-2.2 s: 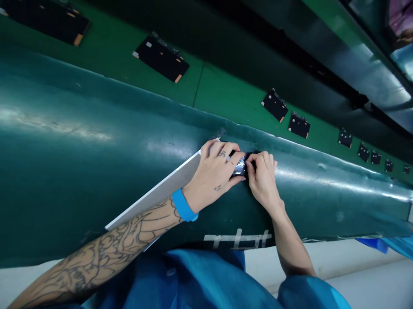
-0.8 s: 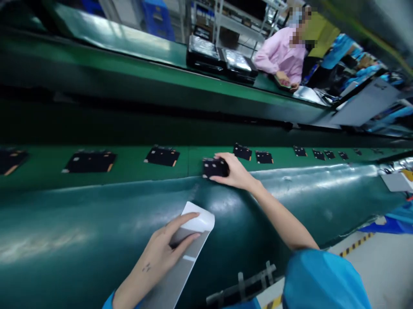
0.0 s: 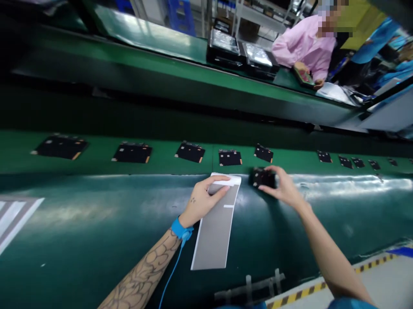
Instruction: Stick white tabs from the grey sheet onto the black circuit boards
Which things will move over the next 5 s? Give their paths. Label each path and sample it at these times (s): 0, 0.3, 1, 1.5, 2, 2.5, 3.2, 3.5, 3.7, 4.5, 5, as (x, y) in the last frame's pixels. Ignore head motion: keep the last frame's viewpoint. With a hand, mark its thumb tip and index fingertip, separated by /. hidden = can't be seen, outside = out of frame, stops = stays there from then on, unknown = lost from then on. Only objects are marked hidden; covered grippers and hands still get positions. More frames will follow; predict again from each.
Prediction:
grey tab sheet with white backing: (215, 225) (214, 226) (218, 225) (216, 226) (216, 225) (224, 223) (223, 224) (229, 224) (244, 219) (243, 224) (248, 223)
black circuit board: (263, 179) (246, 189) (246, 184) stops
left hand: (229, 188)/(229, 182) (227, 188)/(230, 184) (230, 190)/(229, 185) (230, 188)/(229, 184) (229, 187)/(227, 184) (234, 192)/(227, 190) (230, 193)/(224, 192) (239, 192)/(233, 191) (253, 190)/(252, 186) (250, 191)/(247, 187) (254, 195)/(249, 190)
right hand: (261, 184)/(266, 168) (239, 192)/(239, 182) (239, 191)/(236, 190) (240, 191)/(235, 190) (246, 185)/(244, 186) (288, 152)/(289, 154) (288, 154)/(289, 155) (295, 145)/(295, 147) (276, 172)/(273, 169) (291, 153)/(290, 156) (293, 153)/(293, 154)

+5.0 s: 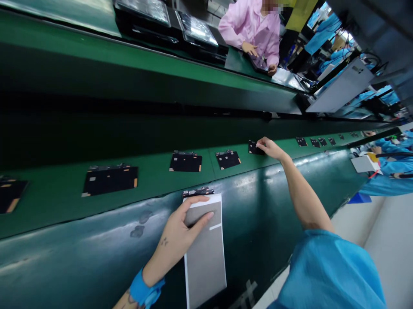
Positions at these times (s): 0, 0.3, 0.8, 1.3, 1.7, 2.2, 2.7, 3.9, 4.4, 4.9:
grey tab sheet with white backing: (205, 249) (204, 250) (171, 243) (158, 247) (158, 251) (162, 249) (166, 249) (187, 244) (190, 243) (187, 244)
left hand: (211, 210)/(207, 203) (211, 212)/(207, 204) (180, 200)/(183, 195) (173, 202)/(174, 192) (176, 202)/(179, 191) (178, 201)/(178, 189) (180, 203)/(180, 189) (199, 202)/(201, 190) (201, 201)/(204, 193) (198, 200)/(200, 191)
right hand: (256, 145)/(258, 146) (257, 145)/(260, 146) (198, 196)/(193, 190) (186, 199)/(178, 196) (188, 200)/(180, 202) (190, 197)/(187, 200) (227, 151)/(230, 152) (216, 193)/(212, 189) (212, 200)/(206, 200) (210, 197)/(205, 195)

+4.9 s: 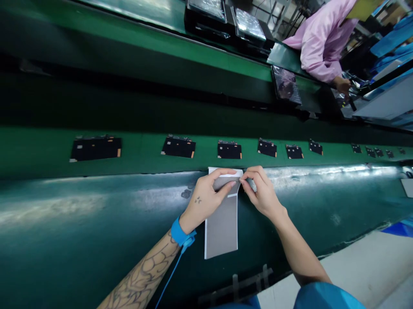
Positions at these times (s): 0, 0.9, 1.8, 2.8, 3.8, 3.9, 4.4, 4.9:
left hand: (233, 181)/(236, 174) (229, 180)/(228, 174) (228, 179)/(226, 173) (226, 178)/(229, 171) (227, 178)/(226, 175) (227, 179)/(227, 174) (227, 179)/(230, 170) (225, 178)/(230, 171)
right hand: (244, 181)/(240, 178) (277, 144)/(279, 146) (282, 139)/(285, 139) (231, 176)/(228, 175) (267, 146)/(268, 148) (267, 146)/(269, 147) (234, 177)/(230, 174) (231, 177)/(229, 177)

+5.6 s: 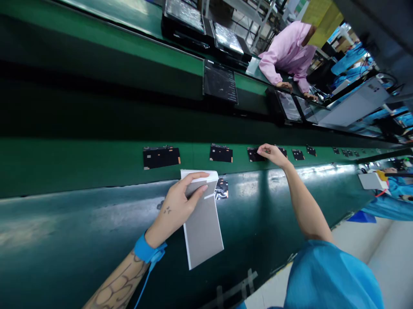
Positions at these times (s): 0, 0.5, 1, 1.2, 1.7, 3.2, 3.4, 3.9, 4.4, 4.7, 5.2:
right hand: (258, 152)/(259, 152) (259, 153)/(259, 153) (261, 151)/(266, 149) (258, 148)/(266, 148) (215, 183)/(209, 181) (251, 149)/(253, 149) (260, 142)/(262, 144) (216, 185)/(213, 183) (220, 183)/(219, 184) (256, 148)/(257, 150) (258, 150)/(260, 152)

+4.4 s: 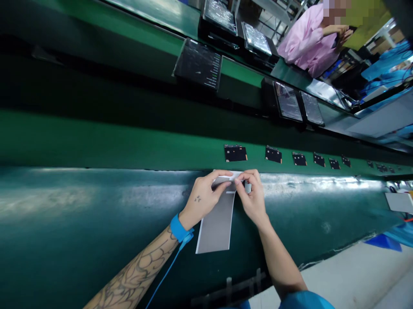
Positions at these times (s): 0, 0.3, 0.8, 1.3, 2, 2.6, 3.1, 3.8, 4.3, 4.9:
right hand: (239, 180)/(237, 180) (275, 151)/(275, 153) (275, 153)/(276, 155) (258, 166)/(257, 165) (231, 179)/(229, 178) (230, 180)/(228, 179) (270, 149)/(271, 150) (275, 144)/(277, 145) (229, 179)/(227, 179) (272, 150)/(272, 151)

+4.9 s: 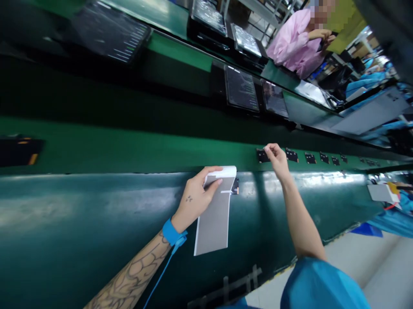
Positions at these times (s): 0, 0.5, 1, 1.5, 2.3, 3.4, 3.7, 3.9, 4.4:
grey tab sheet with white backing: (214, 212) (216, 212) (214, 215) (204, 229) (196, 228) (198, 232) (193, 234) stops
left hand: (220, 180)/(222, 171) (220, 180)/(219, 172) (219, 184)/(220, 175) (208, 195)/(216, 184) (193, 191)/(195, 185) (204, 195)/(211, 186) stops
right hand: (265, 149)/(265, 150) (266, 154)/(268, 155) (240, 173)/(240, 171) (214, 193)/(210, 194) (241, 179)/(240, 180) (210, 193)/(208, 190) (209, 193)/(206, 193) stops

